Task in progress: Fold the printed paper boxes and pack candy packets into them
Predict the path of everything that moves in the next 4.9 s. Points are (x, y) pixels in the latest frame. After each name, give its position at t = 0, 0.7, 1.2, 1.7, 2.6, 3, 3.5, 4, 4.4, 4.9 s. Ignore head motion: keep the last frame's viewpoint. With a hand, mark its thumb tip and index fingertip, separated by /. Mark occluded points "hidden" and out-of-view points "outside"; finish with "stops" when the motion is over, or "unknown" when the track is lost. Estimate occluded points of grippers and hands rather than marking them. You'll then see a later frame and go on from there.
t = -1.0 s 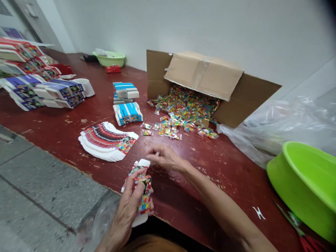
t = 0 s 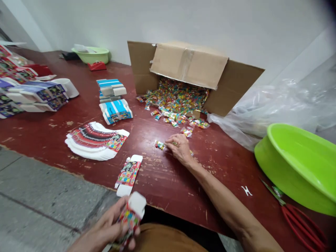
colorful printed paper box: (131, 220) (145, 190) (142, 201) (137, 200) hidden hidden hidden hidden hidden hidden
colorful printed paper box: (129, 174) (129, 174) (129, 174) (129, 174) (129, 176) (131, 175) (124, 172) (131, 191) (134, 192) (134, 185)
small clear candy packet: (174, 143) (145, 178) hidden hidden hidden hidden hidden hidden hidden hidden
left hand: (132, 222)/(137, 216) (155, 189)/(150, 173) (147, 179)/(149, 177) (133, 172)/(150, 174) (116, 211)/(114, 196) (131, 184)/(121, 180) (132, 181)/(138, 174) (145, 192)/(146, 190) (150, 199)/(148, 196) (151, 182)/(147, 182)
right hand: (164, 144)/(165, 145) (145, 171)/(148, 175) (142, 183)/(144, 182) (141, 178)/(137, 181) (127, 182)/(136, 157) (129, 180)/(137, 164) (127, 167)/(133, 165) (135, 181)/(140, 179) (139, 196)/(133, 182) (139, 172)/(138, 177)

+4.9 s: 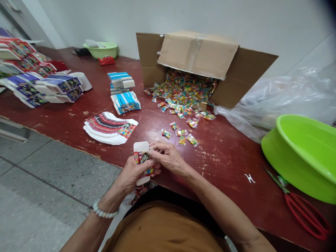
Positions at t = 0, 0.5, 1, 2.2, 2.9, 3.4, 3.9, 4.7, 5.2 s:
colorful printed paper box: (143, 162) (146, 166) (145, 169) (148, 176) (132, 189) (140, 183) (145, 184) (145, 188) (146, 188)
small clear candy packet: (166, 134) (166, 134) (166, 134) (163, 136) (151, 164) (142, 173) (147, 175) hidden hidden
left hand: (158, 160)/(154, 161) (148, 159)/(142, 151) (146, 154)/(139, 146) (151, 166)/(150, 157) (140, 190)/(141, 179) (148, 186)/(147, 170) (150, 189)/(151, 174) (144, 170)/(148, 159) (145, 172)/(147, 158)
right hand: (148, 151)/(147, 157) (147, 152)/(150, 151) (147, 153)/(151, 153) (157, 141)/(154, 141) (150, 161)/(146, 157) (143, 170)/(142, 168) (147, 170)/(148, 173) (145, 175)/(144, 168) (147, 167)/(144, 172)

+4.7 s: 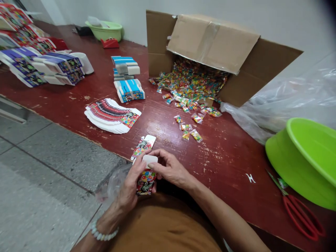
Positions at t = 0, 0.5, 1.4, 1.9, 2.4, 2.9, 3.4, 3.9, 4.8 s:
colorful printed paper box: (146, 178) (148, 178) (142, 179) (143, 179) (142, 178) (134, 184) hidden hidden hidden
colorful printed paper box: (142, 148) (142, 148) (142, 148) (142, 148) (142, 148) (142, 151) (143, 156) (142, 155) (137, 148)
left hand: (147, 160)/(150, 150) (148, 162)/(149, 149) (143, 164)/(149, 152) (140, 151)/(151, 149) (144, 153)/(154, 148) (132, 174)/(132, 166) (146, 157)/(142, 150) (154, 159)/(150, 168) (153, 153)/(150, 153)
right hand: (148, 165)/(147, 158) (150, 157)/(147, 163) (146, 165)/(147, 167) (145, 166)/(148, 168) (144, 165)/(145, 171) (141, 152)/(147, 138) (146, 149)/(148, 146) (145, 147)/(150, 148) (143, 144)/(139, 143)

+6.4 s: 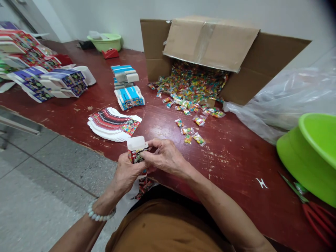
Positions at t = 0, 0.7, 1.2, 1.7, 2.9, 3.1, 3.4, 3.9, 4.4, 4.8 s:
colorful printed paper box: (139, 155) (139, 158) (140, 155) (146, 153) (148, 173) (149, 173) (151, 172) (151, 173) (153, 202) (134, 200)
small clear candy packet: (199, 139) (199, 139) (199, 139) (199, 139) (199, 139) (199, 139) (199, 139) (199, 139) (199, 138) (176, 161)
left hand: (160, 163)/(149, 159) (156, 160)/(151, 158) (153, 154)/(151, 154) (154, 153)/(144, 147) (149, 152)/(160, 165) (147, 152)/(160, 157) (147, 155)/(161, 160) (150, 153)/(162, 152) (152, 190)/(151, 187) (138, 205)/(142, 195)
right hand: (142, 155)/(136, 153) (141, 150)/(137, 150) (143, 147)/(141, 150) (150, 147)/(149, 146) (153, 158)/(149, 158) (153, 156)/(147, 158) (151, 157)/(149, 157) (153, 162)/(151, 166) (197, 140)/(200, 137) (179, 154)/(176, 155)

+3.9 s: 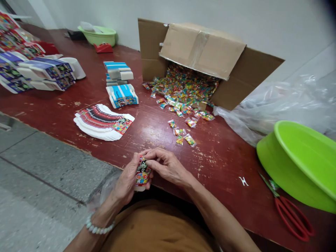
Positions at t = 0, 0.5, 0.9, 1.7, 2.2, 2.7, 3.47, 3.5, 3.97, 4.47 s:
colorful printed paper box: (142, 173) (142, 202) (123, 201) (131, 183) (129, 188) (126, 187) (132, 186) (133, 186) (131, 186) (110, 195)
small clear candy packet: (190, 141) (191, 139) (168, 161) hidden hidden hidden hidden hidden hidden hidden
left hand: (142, 153)/(154, 152) (142, 190)/(141, 187) (126, 206)/(131, 196) (130, 166)/(142, 171) (128, 158)/(141, 168) (128, 156)/(140, 168) (132, 160)/(147, 168) (132, 160)/(147, 168) (132, 163)/(134, 165) (77, 181)/(91, 177)
right hand: (145, 162)/(142, 165) (188, 141)/(191, 139) (170, 154)/(168, 155) (139, 167)/(142, 156) (135, 172)/(134, 177) (132, 173)/(128, 176) (131, 170)/(137, 172) (131, 170)/(137, 173) (126, 185)/(126, 172) (110, 211)/(102, 182)

